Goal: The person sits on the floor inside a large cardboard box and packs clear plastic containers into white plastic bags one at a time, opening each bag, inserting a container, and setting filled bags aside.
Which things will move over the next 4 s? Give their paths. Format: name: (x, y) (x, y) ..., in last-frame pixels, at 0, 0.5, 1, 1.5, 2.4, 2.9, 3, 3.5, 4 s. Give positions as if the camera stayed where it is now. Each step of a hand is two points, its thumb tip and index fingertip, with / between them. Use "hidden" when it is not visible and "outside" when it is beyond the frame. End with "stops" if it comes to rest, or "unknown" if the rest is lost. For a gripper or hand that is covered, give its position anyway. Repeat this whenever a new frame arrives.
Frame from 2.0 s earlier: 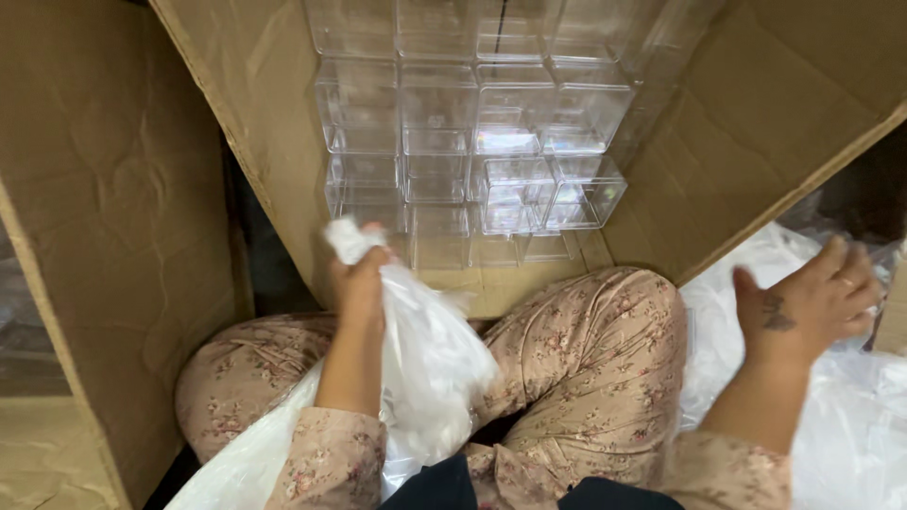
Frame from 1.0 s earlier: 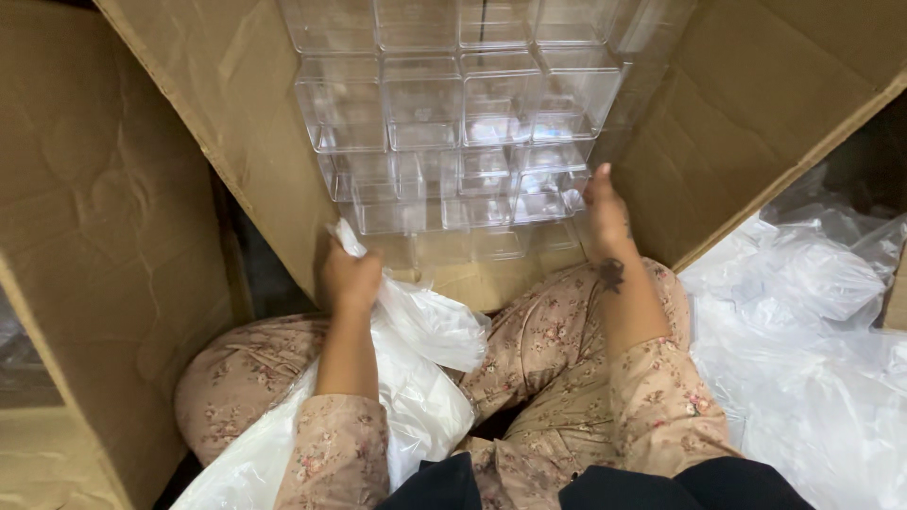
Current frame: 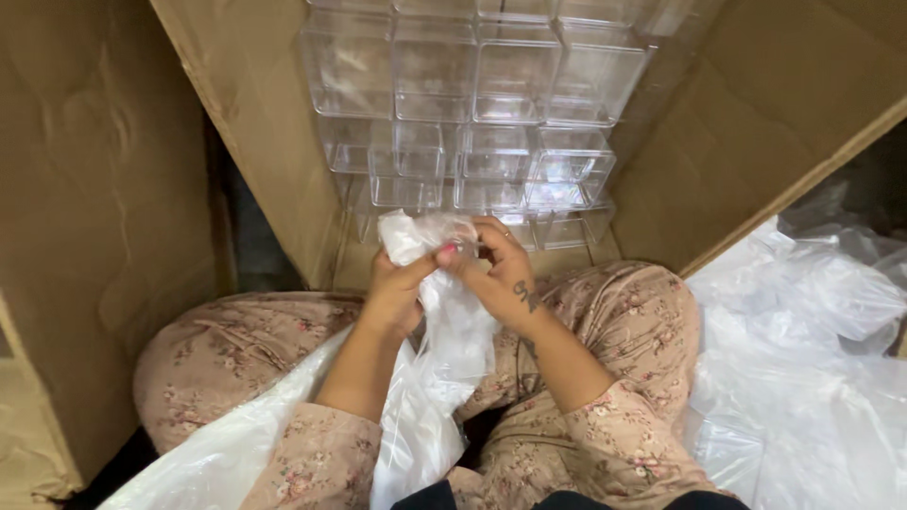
bundle of white plastic bags: (432, 354) (438, 349) (440, 355) (436, 363) (446, 353) (450, 343) (442, 345) (451, 365) (438, 398)
clear plastic container: (492, 170) (492, 170) (492, 170) (492, 170) (495, 173) (472, 195) (459, 226) (484, 282) (512, 383)
thin translucent plastic bag: hidden (468, 298) (472, 307) (488, 316) (483, 279) (478, 290) (470, 292) (486, 307) (515, 371)
left hand: (443, 251)/(438, 227) (445, 249)/(437, 229) (443, 243)/(443, 235) (428, 240)/(438, 235) (446, 236)/(452, 228) (435, 226)/(437, 210) (426, 224)/(425, 207) (463, 253)/(479, 230) (525, 331)/(527, 322)
right hand: (452, 258)/(456, 242) (478, 252)/(475, 232) (485, 236)/(481, 248) (559, 242)/(567, 225) (479, 210)/(521, 158) (499, 215)/(507, 192) (495, 230)/(495, 209) (533, 218)/(509, 228) (540, 198)/(531, 230)

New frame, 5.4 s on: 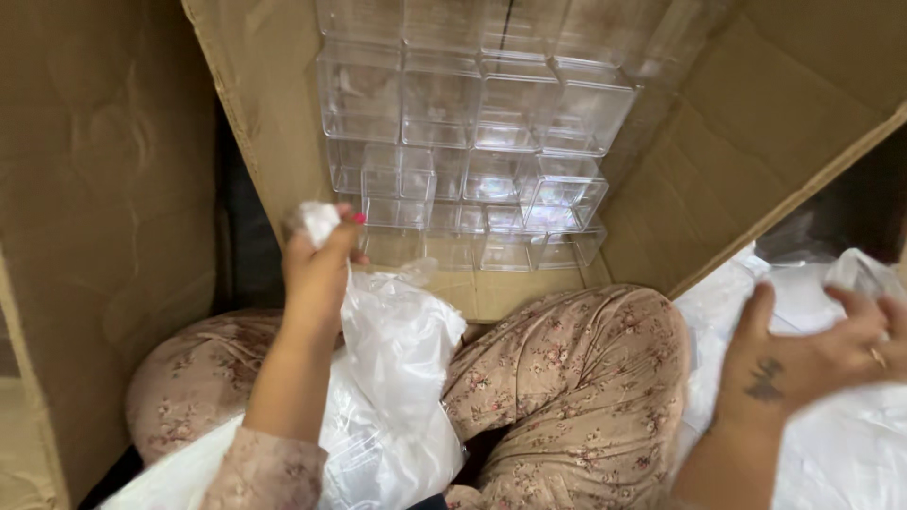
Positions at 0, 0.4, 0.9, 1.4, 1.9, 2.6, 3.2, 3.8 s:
bundle of white plastic bags: (390, 368) (400, 366) (414, 353) (423, 356) (425, 367) (436, 359) (443, 352) (444, 347)
clear plastic container: (397, 187) (421, 191) (443, 194) (443, 194) (443, 194) (443, 194) (442, 195) (447, 252)
clear plastic container: (563, 194) (508, 194) (531, 183) stops
left hand: (351, 220)/(348, 209) (389, 232)/(382, 211) (396, 249)/(397, 211) (413, 240)/(402, 203) (427, 250)/(415, 233) (402, 238)/(432, 249) (403, 233)/(405, 226) (404, 236)/(408, 237)
right hand: (760, 295)/(817, 302) (544, 210)/(573, 190) (604, 211)/(611, 192) (428, 323)/(418, 284) (471, 251)/(469, 238) (530, 230)/(495, 253) (480, 207)/(480, 172) (482, 231)/(474, 212)

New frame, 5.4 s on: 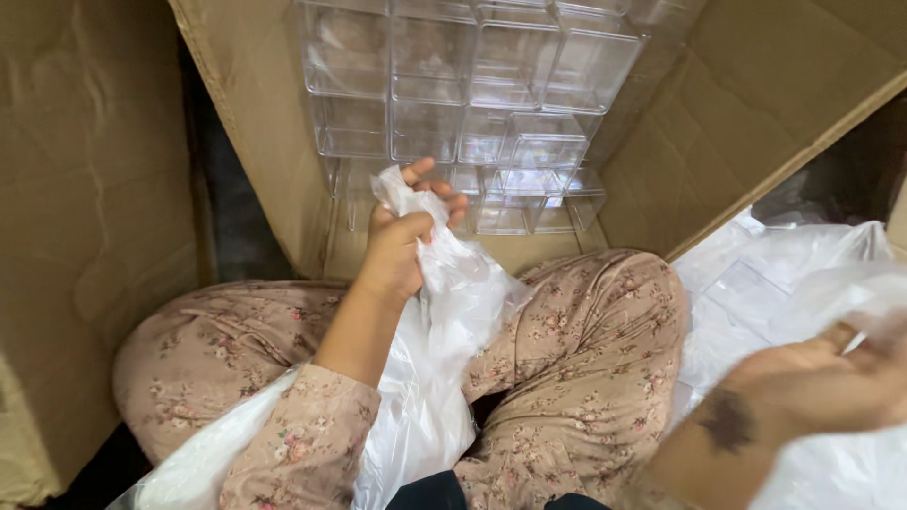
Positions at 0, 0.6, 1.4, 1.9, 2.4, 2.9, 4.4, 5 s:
bundle of white plastic bags: (439, 326) (426, 338) (437, 334) (437, 344) (425, 352) (429, 351) (422, 366) (440, 376)
clear plastic container: (546, 153) (546, 153) (546, 153) (546, 153) (458, 217) (437, 206) (440, 255) (531, 322)
thin translucent plastic bag: (857, 312) (719, 306) stops
thin translucent plastic bag: hidden hidden hidden hidden hidden (461, 307) (452, 309) (531, 316)
left hand: (430, 232)/(430, 164) (416, 244)/(424, 196) (426, 221)/(425, 205) (432, 240)/(418, 224) (422, 260)/(405, 234) (425, 247)/(413, 229) (405, 223)/(410, 225) (475, 263)/(479, 273)
right hand: (895, 332)/outside (443, 301)/(442, 286) (441, 248)/(446, 234) (487, 172)/(554, 127) (448, 238)/(464, 203) (453, 253)/(450, 244) (471, 240)/(463, 221) (522, 205)/(513, 198)

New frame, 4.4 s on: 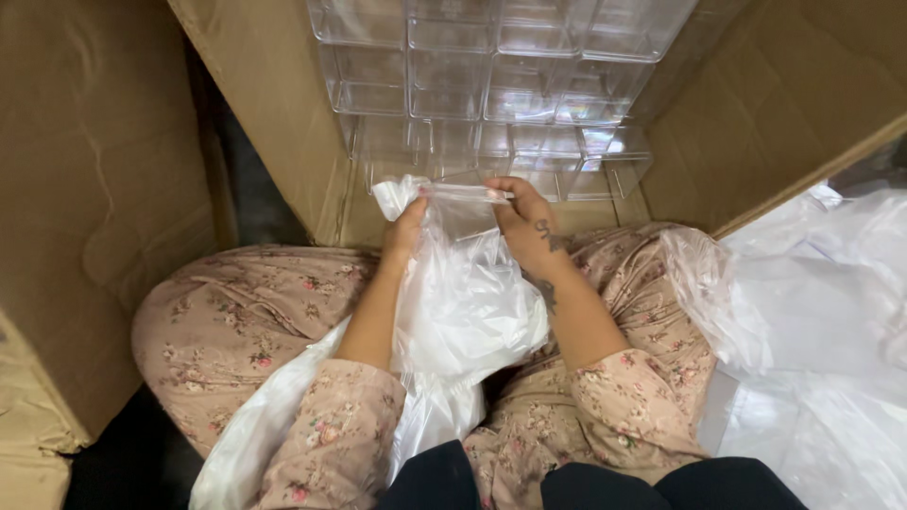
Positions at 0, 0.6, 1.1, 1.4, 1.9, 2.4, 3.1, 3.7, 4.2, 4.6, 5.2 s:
bundle of white plastic bags: (442, 333) (458, 346) (467, 303) (468, 290) (454, 298) (462, 338) (468, 324) (462, 328) (462, 327) (455, 323) (457, 320)
clear plastic container: (465, 220) (558, 295) hidden hidden hidden hidden hidden hidden hidden hidden hidden
clear plastic container: (614, 159) (614, 159) (614, 159) (614, 159) (600, 155) (662, 126) (472, 162) (472, 162) (472, 162) (473, 190) (483, 235)
thin translucent plastic bag: (475, 276) (558, 289) outside hidden hidden hidden hidden hidden hidden hidden hidden
left hand: (428, 185)/(434, 187) (500, 231)/(505, 241) (440, 200)/(443, 185) (438, 190)/(435, 180) (426, 184)/(413, 173) (480, 251)/(474, 219) (471, 202)/(466, 197) (457, 194)/(453, 193) (433, 198)/(434, 199) (428, 187)/(431, 192) (439, 184)/(452, 177)
right hand: (498, 205)/(491, 183) (556, 168)/(546, 159) outside outside (582, 191)/(610, 114) (619, 157)/(698, 117) (484, 207)/(483, 186) (505, 177)/(492, 195) (538, 182)/(550, 175) (514, 191)/(511, 174) (509, 194)/(500, 190)

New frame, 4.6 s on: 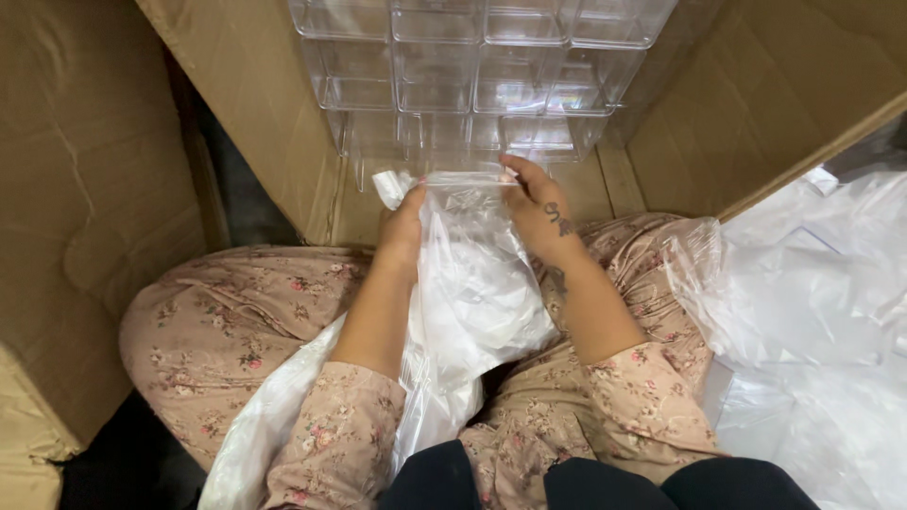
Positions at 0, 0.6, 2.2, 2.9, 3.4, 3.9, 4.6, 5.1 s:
bundle of white plastic bags: (451, 319) (451, 315) (457, 312) (457, 315) (470, 346) (459, 316) stops
clear plastic container: (465, 184) (476, 230) hidden hidden hidden hidden hidden hidden
clear plastic container: (536, 152) (536, 152) (536, 152) (542, 163) (525, 187) (455, 174) stops
left hand: (420, 183)/(423, 188) (430, 179)/(443, 172) (448, 193)/(444, 174) (452, 194)/(449, 186) (535, 329)/(563, 297) (477, 201)/(471, 180) (468, 215)/(455, 196) (435, 180)/(444, 182)
right hand: (506, 185)/(503, 167) (500, 187)/(492, 184) unknown

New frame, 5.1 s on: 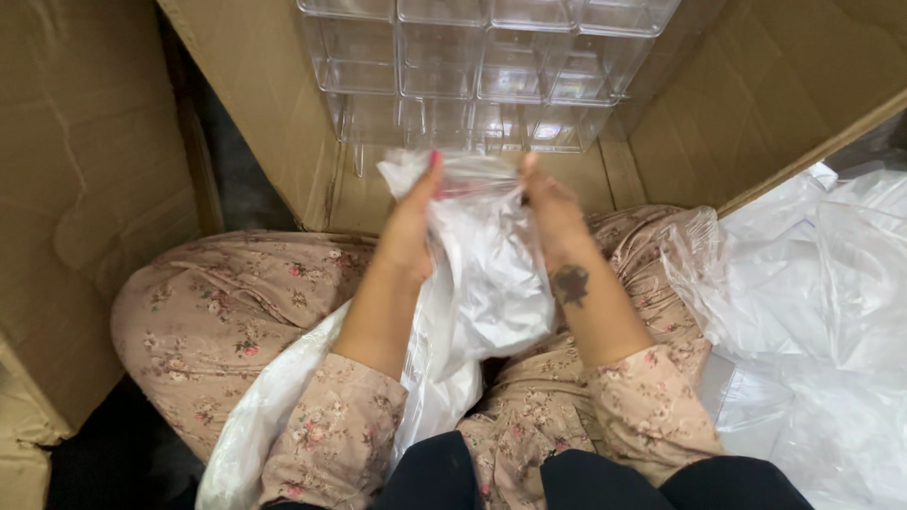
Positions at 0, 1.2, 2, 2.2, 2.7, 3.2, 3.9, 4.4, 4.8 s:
bundle of white plastic bags: (456, 312) (448, 318) (451, 297) (448, 298) (436, 294) (439, 317) (433, 324) (433, 326) (443, 313)
clear plastic container: (461, 163) (464, 212) hidden hidden hidden hidden hidden hidden hidden
clear plastic container: hidden (369, 133) (369, 133) (369, 133) (371, 133) (437, 149) (470, 165) stops
thin translucent plastic bag: (492, 255) (475, 247) hidden hidden hidden hidden hidden hidden hidden
left hand: (437, 168)/(446, 170) (427, 166)/(424, 176) (425, 180)/(398, 168) (424, 160)/(333, 148) (408, 153)/(315, 138) (459, 179)/(383, 155) (454, 199)/(445, 172) (429, 218)/(414, 187) (452, 202)/(440, 182)
right hand: (530, 161)/(509, 181) (489, 172)/(489, 182) outside unknown

